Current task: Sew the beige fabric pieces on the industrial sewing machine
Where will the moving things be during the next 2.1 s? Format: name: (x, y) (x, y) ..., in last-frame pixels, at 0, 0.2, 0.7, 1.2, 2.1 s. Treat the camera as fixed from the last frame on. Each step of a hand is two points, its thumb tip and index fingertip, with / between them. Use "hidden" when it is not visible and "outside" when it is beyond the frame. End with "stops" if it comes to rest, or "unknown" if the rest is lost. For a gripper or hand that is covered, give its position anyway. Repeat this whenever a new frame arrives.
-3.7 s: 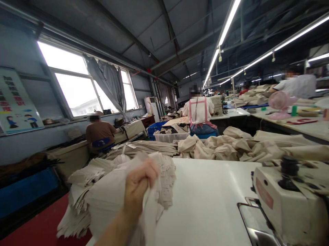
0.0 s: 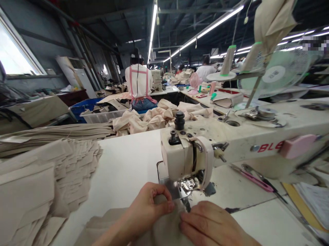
beige fabric piece: (135, 231) (144, 214) (145, 209) (139, 212) (141, 225)
left hand: (175, 207)/(171, 208) (174, 191)/(178, 189) unknown

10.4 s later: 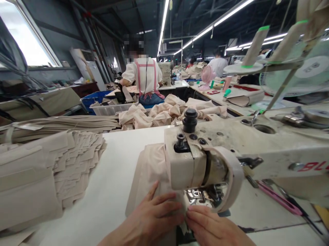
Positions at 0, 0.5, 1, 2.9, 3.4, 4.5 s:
beige fabric piece: (155, 188) (155, 174) (140, 226) (134, 210) (137, 211) (139, 200)
left hand: (177, 230)/(185, 223) (169, 192)/(173, 196) (167, 242)/(182, 227) (174, 176)/(172, 179) (185, 222)/(193, 229) (176, 207)/(185, 204)
right hand: (199, 229)/(185, 225) (206, 238)/(186, 213) unknown

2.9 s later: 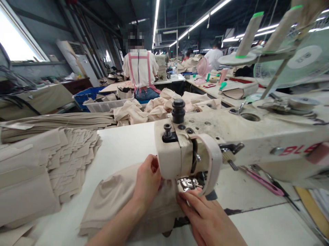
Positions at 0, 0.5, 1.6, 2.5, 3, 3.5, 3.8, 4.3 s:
beige fabric piece: (130, 202) (132, 203) (134, 192) (134, 190) (132, 189) (130, 191) (129, 190) (131, 183)
left hand: (168, 168)/(166, 171) (178, 209)/(185, 214) (171, 197)/(178, 193) (174, 195)/(179, 203) (173, 195)/(181, 197) (173, 186)/(177, 193) (172, 180)/(176, 185) (172, 178)/(176, 178)
right hand: (196, 211)/(177, 199) (204, 236)/(180, 217) (207, 219)/(181, 199) (206, 217)/(182, 199) (206, 215)/(182, 195) (203, 205)/(183, 189) (205, 206)/(192, 205) (205, 205)/(188, 196)

